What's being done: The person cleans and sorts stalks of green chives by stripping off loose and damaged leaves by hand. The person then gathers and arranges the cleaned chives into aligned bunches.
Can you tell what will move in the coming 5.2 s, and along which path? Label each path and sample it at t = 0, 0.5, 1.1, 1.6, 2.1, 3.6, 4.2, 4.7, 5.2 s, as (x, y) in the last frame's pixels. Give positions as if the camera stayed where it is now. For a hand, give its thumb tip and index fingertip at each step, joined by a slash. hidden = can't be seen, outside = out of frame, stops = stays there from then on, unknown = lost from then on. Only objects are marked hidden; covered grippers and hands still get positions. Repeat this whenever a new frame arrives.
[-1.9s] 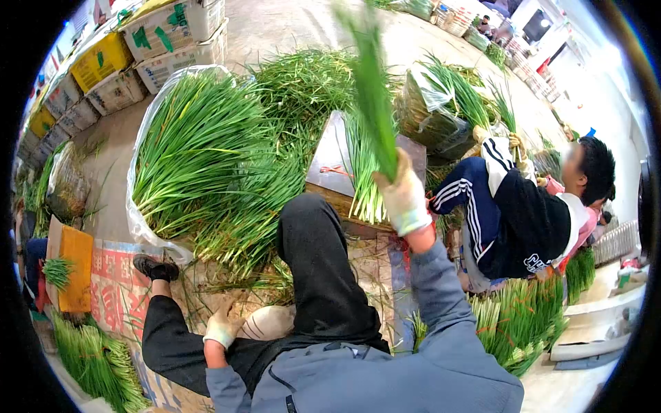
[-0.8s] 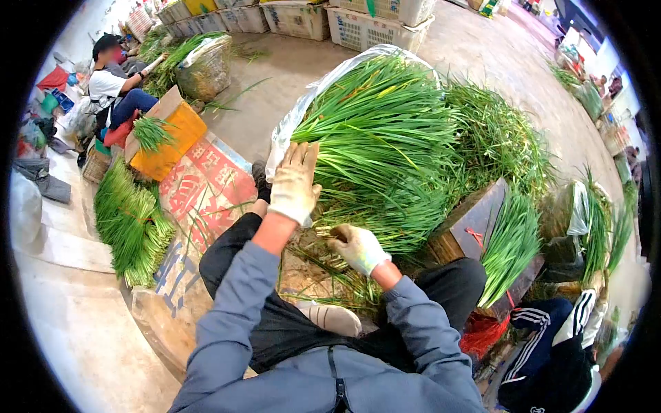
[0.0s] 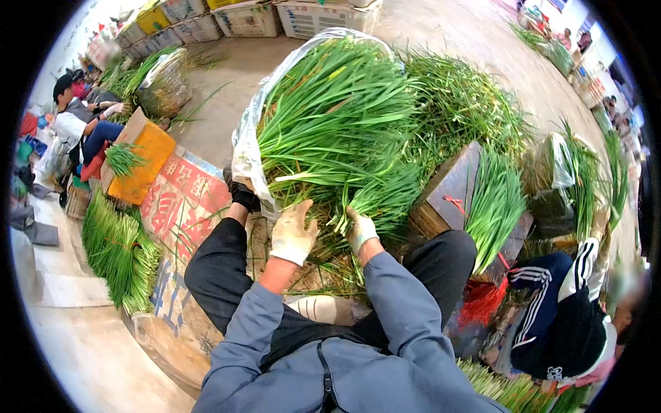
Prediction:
bunch of green chives: (374, 196) (374, 204) (377, 221) (393, 210) (461, 193) (169, 259) (167, 268) (179, 263) (184, 269)
small handful of chive stalks: hidden hidden hidden (315, 188) (220, 133) hidden hidden hidden hidden
left hand: (316, 222)/(311, 204) (350, 239)/(346, 240) (316, 246)/(330, 249) (283, 190)/(284, 176) (243, 198)/(252, 196) (176, 265)/(175, 242) (176, 273)/(169, 251) (186, 268)/(182, 247) (179, 271)/(177, 255)
right hand: (345, 211)/(344, 207) (355, 224)/(350, 227) (358, 248)/(365, 234) (374, 238)/(384, 228) (424, 217)/(443, 207) (266, 284)/(269, 258) (307, 272)/(305, 263) (243, 290)/(240, 279) (252, 290)/(248, 269)

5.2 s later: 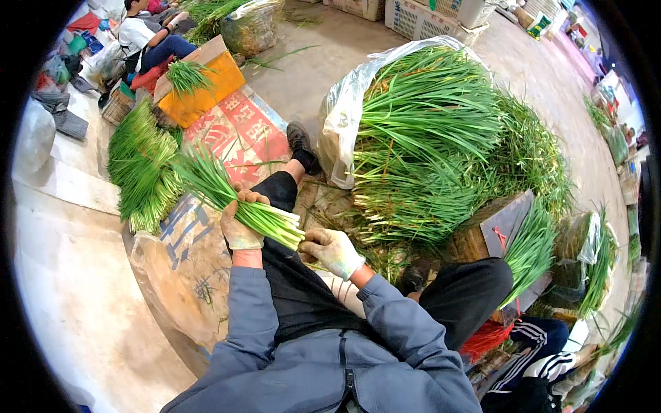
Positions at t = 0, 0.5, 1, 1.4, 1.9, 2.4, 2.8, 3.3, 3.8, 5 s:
bunch of green chives: (240, 202) (235, 202) (227, 204) (241, 207) (220, 204) (293, 182) (287, 203) (284, 207) (291, 209) (195, 194)
left hand: (234, 203)/(238, 185) (233, 203)/(239, 184) (230, 206)/(230, 181) (248, 218)/(254, 182) (214, 198)/(217, 177) (259, 196)/(290, 183) (297, 209)/(315, 195) (297, 206)/(297, 184) (313, 213)/(316, 204) (195, 175)/(201, 181)
right hand: (306, 249)/(308, 227) (297, 249)/(298, 235) (319, 234)/(325, 218) (306, 232)/(304, 227) (375, 268)/(378, 263) (307, 233)/(306, 214) (315, 251)/(309, 245) (358, 251)/(358, 240) (347, 267)/(353, 262) (508, 231)/(510, 227)

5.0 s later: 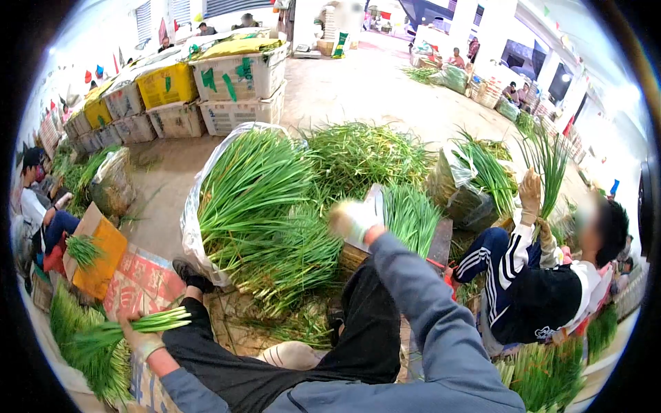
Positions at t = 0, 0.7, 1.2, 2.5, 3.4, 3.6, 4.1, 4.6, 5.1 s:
bunch of green chives: (129, 328) (188, 288) (191, 286) hidden hidden hidden hidden hidden hidden
bunch of green chives: hidden hidden hidden (290, 260) (299, 261) (300, 261) (303, 235) (322, 243) (281, 257)
left hand: (123, 315)/(129, 318) (191, 275)/(195, 271) (195, 271)/(197, 267) (267, 290)/(263, 294) (279, 294)/(261, 276) (282, 295)/(265, 280) (269, 293)/(255, 281) (271, 283)/(265, 273) (292, 263)/(288, 253)
right hand: (340, 226)/(341, 223) (257, 312)/(254, 304) (308, 251)/(308, 217) (283, 291)/(290, 292) (288, 289)/(290, 293) (289, 292)/(289, 295) (301, 277)/(301, 279) (316, 298)/(319, 298) (318, 326)/(322, 321)

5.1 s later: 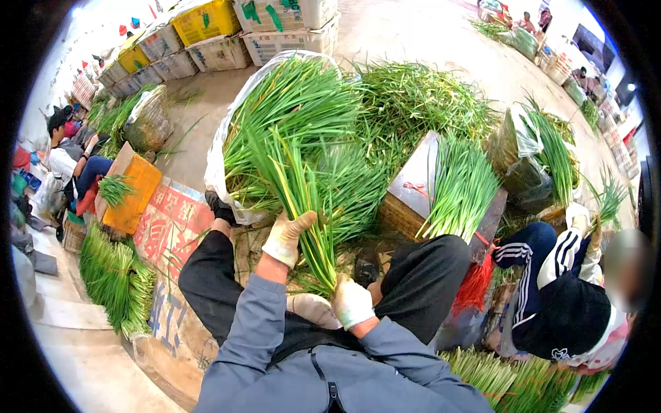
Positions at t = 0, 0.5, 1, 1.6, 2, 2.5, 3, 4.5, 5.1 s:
bunch of green chives: (302, 206) (243, 222) (219, 255) (213, 265) (182, 261) (263, 230) (204, 261) (197, 257) (207, 266)
yellowed chive leaves: hidden hidden hidden (346, 188) (348, 180) (348, 172) hidden hidden hidden
left hand: (310, 217)/(312, 202) (257, 229)/(259, 217) (230, 252)/(230, 243) (170, 257)/(182, 256) (191, 257)/(193, 253) (280, 256)/(276, 249) (217, 247)/(219, 246) (211, 244)/(207, 243) (212, 255)/(217, 247)
right hand: (334, 288)/(339, 283) (282, 273)/(292, 242) (271, 270)/(273, 258) (343, 214)/(333, 218) (345, 201)/(337, 195) (355, 181)/(347, 183) (389, 85)/(392, 80) (308, 254)/(309, 254) (266, 244)/(266, 244)

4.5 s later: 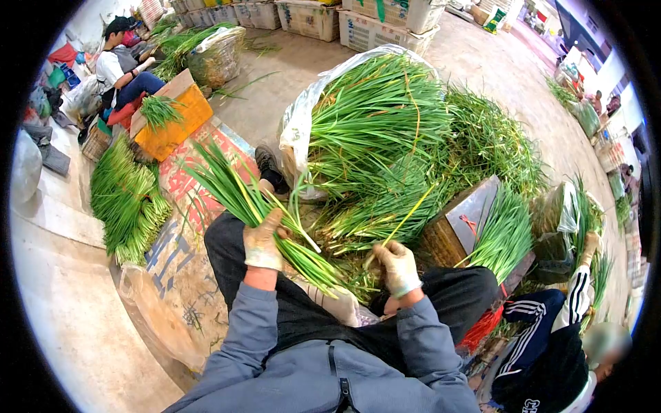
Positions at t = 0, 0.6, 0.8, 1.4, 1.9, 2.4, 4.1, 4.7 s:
bunch of green chives: (264, 222) (272, 235) (283, 244) (276, 231) (250, 225) (240, 230) (234, 236) (312, 208)
left hand: (282, 211)/(274, 208) (277, 223)/(283, 215) (279, 231)/(288, 221) (266, 217)/(274, 207) (238, 202)/(242, 202) (211, 208)/(224, 206) (202, 212)/(211, 208) (272, 237)/(276, 226)
right hand: (374, 254)/(372, 254) (344, 233)/(341, 231) (333, 254)/(334, 249) (330, 256)/(330, 252) (325, 258)/(331, 244) (382, 223)/(382, 221) (367, 249)/(384, 222) (321, 252)/(317, 248)

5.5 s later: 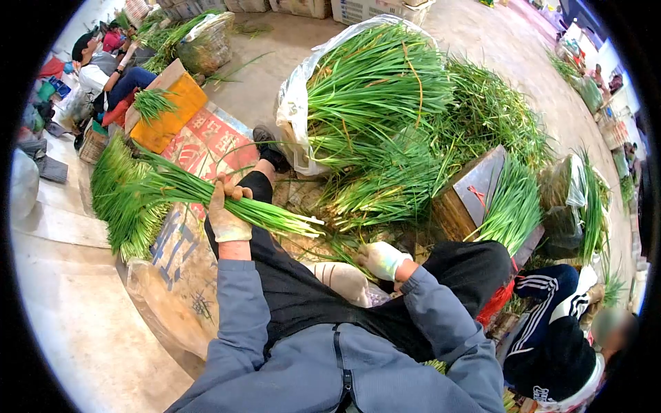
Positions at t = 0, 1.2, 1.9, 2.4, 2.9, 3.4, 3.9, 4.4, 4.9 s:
bunch of green chives: (227, 202) (214, 207) (226, 203) (242, 202) (234, 209) (259, 212) (254, 204) (251, 203) (225, 215)
left hand: (214, 184)/(221, 176) (206, 188)/(212, 194) (217, 186)/(222, 186) (242, 192)/(243, 178) (228, 197)/(229, 186) (237, 208)/(255, 180) (250, 202)/(255, 178) (261, 201)/(262, 183) (208, 207)/(211, 188)
right hand: (361, 270)/(357, 264) (495, 159)/(477, 157) (333, 229)/(330, 227) (327, 206)/(328, 205) (344, 230)/(353, 203) (312, 228)/(312, 231) (304, 236)/(306, 222) (326, 213)/(324, 210) (367, 218)/(371, 212)

